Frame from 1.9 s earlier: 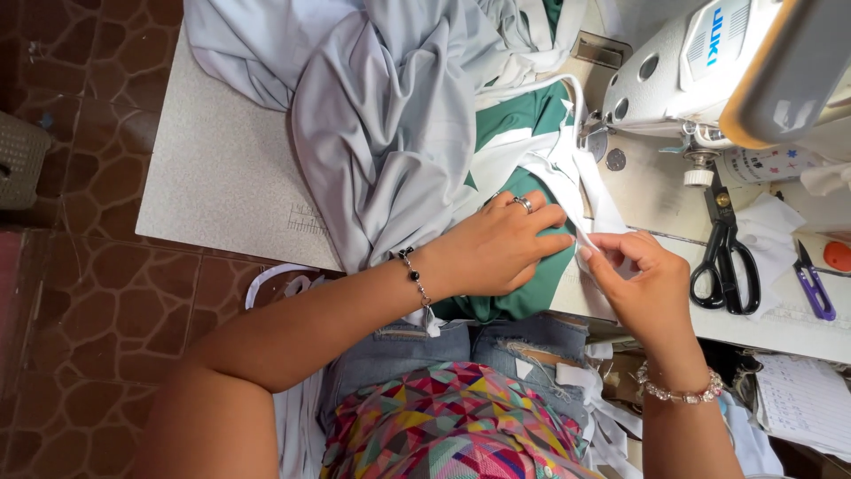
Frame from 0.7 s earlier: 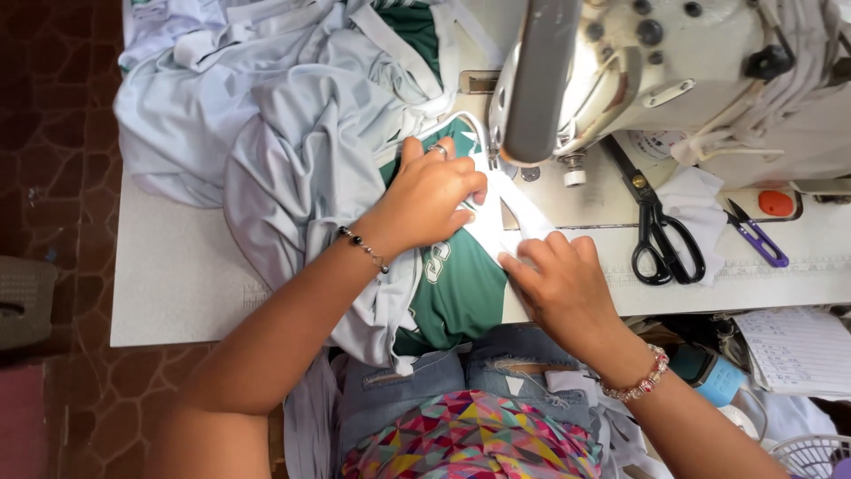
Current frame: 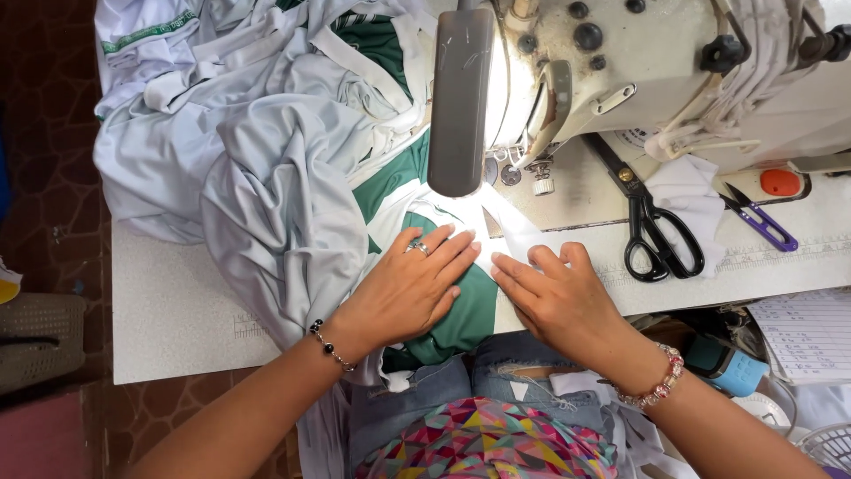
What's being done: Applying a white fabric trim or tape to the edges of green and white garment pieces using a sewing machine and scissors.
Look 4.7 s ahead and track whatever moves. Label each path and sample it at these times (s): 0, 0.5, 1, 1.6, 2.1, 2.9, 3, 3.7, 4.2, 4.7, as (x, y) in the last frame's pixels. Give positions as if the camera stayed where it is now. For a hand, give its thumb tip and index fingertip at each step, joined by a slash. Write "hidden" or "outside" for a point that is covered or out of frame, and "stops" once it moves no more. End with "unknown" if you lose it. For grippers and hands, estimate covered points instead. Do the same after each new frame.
green and white garment: (346, 233) (346, 231) (340, 233) (342, 229) (333, 231) (329, 211) stops
white fabric trim strip: (516, 226) (525, 244) (498, 261) (490, 254) (484, 254) (495, 247) (485, 253) (492, 244) (483, 266) (470, 263)
left hand: (460, 286)/(483, 245) (480, 314)/(494, 255) (472, 312)/(488, 257) (474, 307)/(489, 257) (463, 304)/(481, 259) (461, 269)/(464, 229) (461, 267)/(464, 229) (457, 264)/(463, 227) (456, 261)/(445, 239) (470, 234)/(463, 220)
right hand: (512, 291)/(495, 271) (521, 266)/(528, 253) (489, 273)/(491, 265) (493, 271)/(509, 288) (483, 267)/(490, 267) (493, 255)/(493, 252) (480, 261)/(480, 256) (497, 250)/(489, 250) (483, 278)/(487, 262) (470, 289)/(486, 312)

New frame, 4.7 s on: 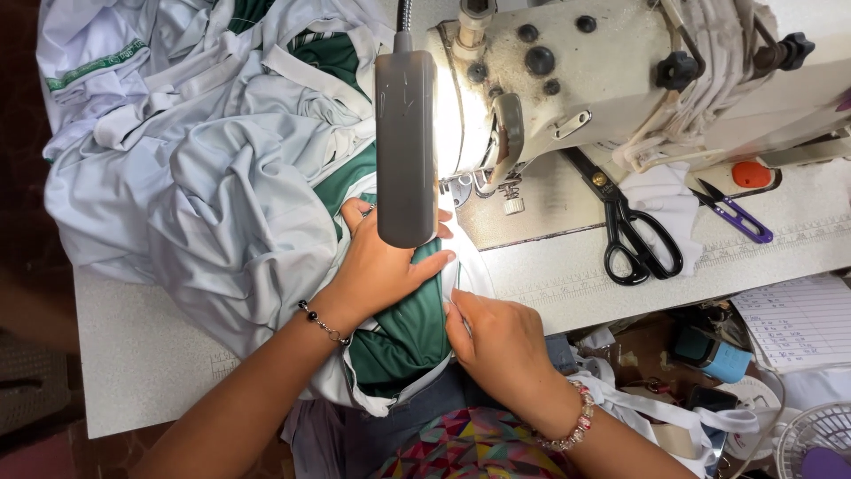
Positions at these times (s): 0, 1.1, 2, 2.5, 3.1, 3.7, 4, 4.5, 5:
green and white garment: (303, 239) (297, 244) (287, 217) (289, 212) (300, 230) (307, 262) (324, 256) stops
white fabric trim strip: (451, 283) (445, 261) (443, 211) (438, 216) (451, 242) (480, 230) (480, 230) (499, 244) (458, 284)
left hand: (448, 253)/(441, 239) (454, 255)/(442, 242) (442, 205)/(429, 196) (441, 199)/(427, 191) (441, 198)/(427, 181) (417, 377)/(429, 325) (451, 408)/(435, 346) (445, 317)/(456, 277) (447, 322)/(440, 277)
right hand: (453, 309)/(471, 331) (467, 292)/(462, 255) (475, 241)/(492, 206) (481, 222)/(494, 194) (463, 261)/(475, 244) (486, 363)/(470, 368) (487, 376)/(477, 369) (546, 276)/(533, 269) (469, 330)/(469, 312)

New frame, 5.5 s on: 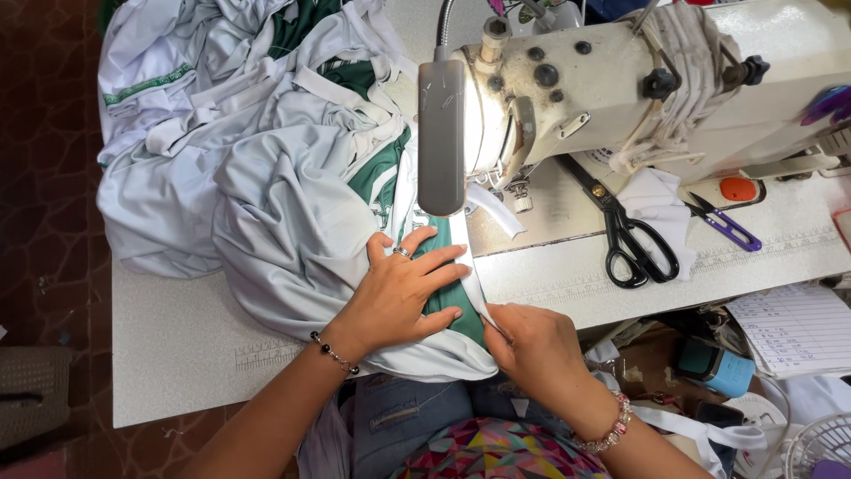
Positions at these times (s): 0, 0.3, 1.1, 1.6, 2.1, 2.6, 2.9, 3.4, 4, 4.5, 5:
green and white garment: (346, 249) (339, 246) (323, 204) (325, 211) (338, 217) (338, 218) (334, 228) stops
white fabric trim strip: (472, 279) (467, 275) (494, 228) (491, 232) (491, 232) (500, 232) (503, 241) (507, 245) (504, 240) stops
left hand: (460, 309)/(462, 277) (457, 309)/(462, 275) (440, 244)/(450, 222) (444, 309)/(446, 308) (466, 302)/(477, 303) (442, 296)/(470, 291) (447, 303)/(453, 312) (476, 320)/(457, 316) (455, 302)/(458, 312) (465, 310)/(470, 312) (463, 317)/(478, 314)
right hand: (495, 320)/(511, 341) (492, 325)/(490, 321) (528, 262)/(511, 236) (485, 284)/(473, 282) (531, 275)/(510, 278) (484, 295)/(492, 300) (508, 292)/(504, 297) (505, 313)/(488, 311) (512, 282)/(487, 297) (524, 280)/(496, 291) (538, 257)/(531, 254)

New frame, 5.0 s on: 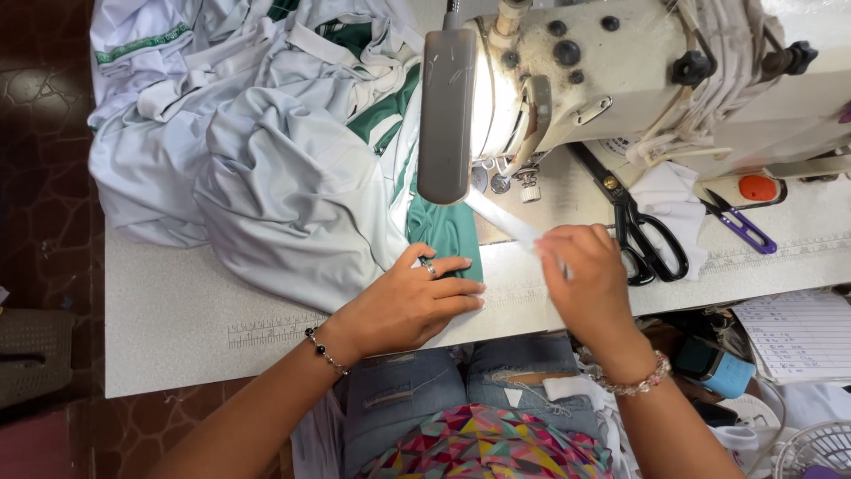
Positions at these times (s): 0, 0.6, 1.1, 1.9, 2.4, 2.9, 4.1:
green and white garment: (332, 206) (328, 203) (327, 204) (320, 203) (315, 183) (310, 185) (318, 175)
white fabric trim strip: (512, 226) (475, 268) (474, 276) (465, 261) (521, 221) (467, 252) (497, 234)
left hand: (460, 307)/(476, 305) (457, 322)/(463, 312) (456, 324)/(468, 312) (440, 307)/(462, 308) (442, 261)/(461, 250) (443, 265)/(458, 251) (447, 230)/(460, 217)
right hand: (542, 249)/(535, 245) (476, 303)/(478, 282) (482, 307)/(483, 311) (480, 299)/(477, 297) (513, 226)/(516, 221) (469, 268)/(465, 265) (488, 234)/(485, 231)

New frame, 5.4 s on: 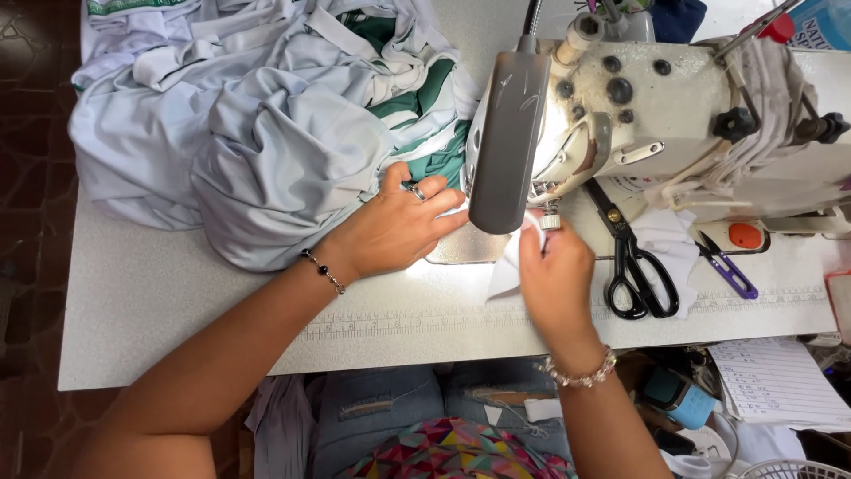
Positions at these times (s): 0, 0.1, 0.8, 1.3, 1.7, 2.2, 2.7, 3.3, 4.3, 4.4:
white fabric trim strip: (516, 253) (516, 251) (472, 263) (471, 247) (467, 240) (468, 249) (468, 247) (473, 221) stops
large black scissors: (625, 245) (625, 245) (625, 245) (625, 245) (627, 243) (656, 258) (590, 291) (615, 267) (658, 353) (658, 353)
wide white fabric strip: hidden hidden hidden hidden hidden hidden hidden hidden outside (690, 442)
left hand: (438, 223)/(460, 214) (436, 225)/(457, 218) (446, 240)/(475, 233) (439, 218)/(463, 214) (450, 294)/(482, 298) (463, 334)/(467, 344) (455, 321)/(469, 340) (450, 378)/(473, 343) outside outside
right hand: (536, 229)/(532, 245) (532, 222)/(536, 246) (479, 302)/(474, 288) (475, 278)/(472, 264) (620, 289)/(627, 268) (665, 277)/(658, 278) (605, 332)/(622, 309) (614, 333)/(622, 296) unknown

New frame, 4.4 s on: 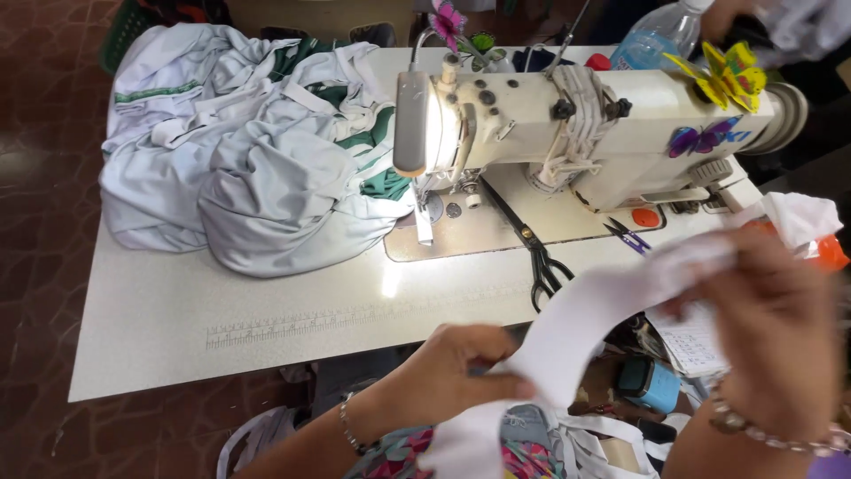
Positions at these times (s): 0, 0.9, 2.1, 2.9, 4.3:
large black scissors: (535, 247) (554, 288) (565, 240) (557, 219) (557, 219)
wide white fabric strip: (578, 319) (452, 336) (443, 376) (471, 316) (435, 314)
left hand: (532, 394)/(512, 380) (460, 336)/(481, 290) (446, 359)/(486, 316) (465, 290)/(471, 272) (448, 296)/(443, 292)
right hand: (698, 272)/(687, 269) (582, 319)/(575, 319) (572, 280)/(592, 262) (462, 375)/(436, 371) (445, 309)/(439, 309)

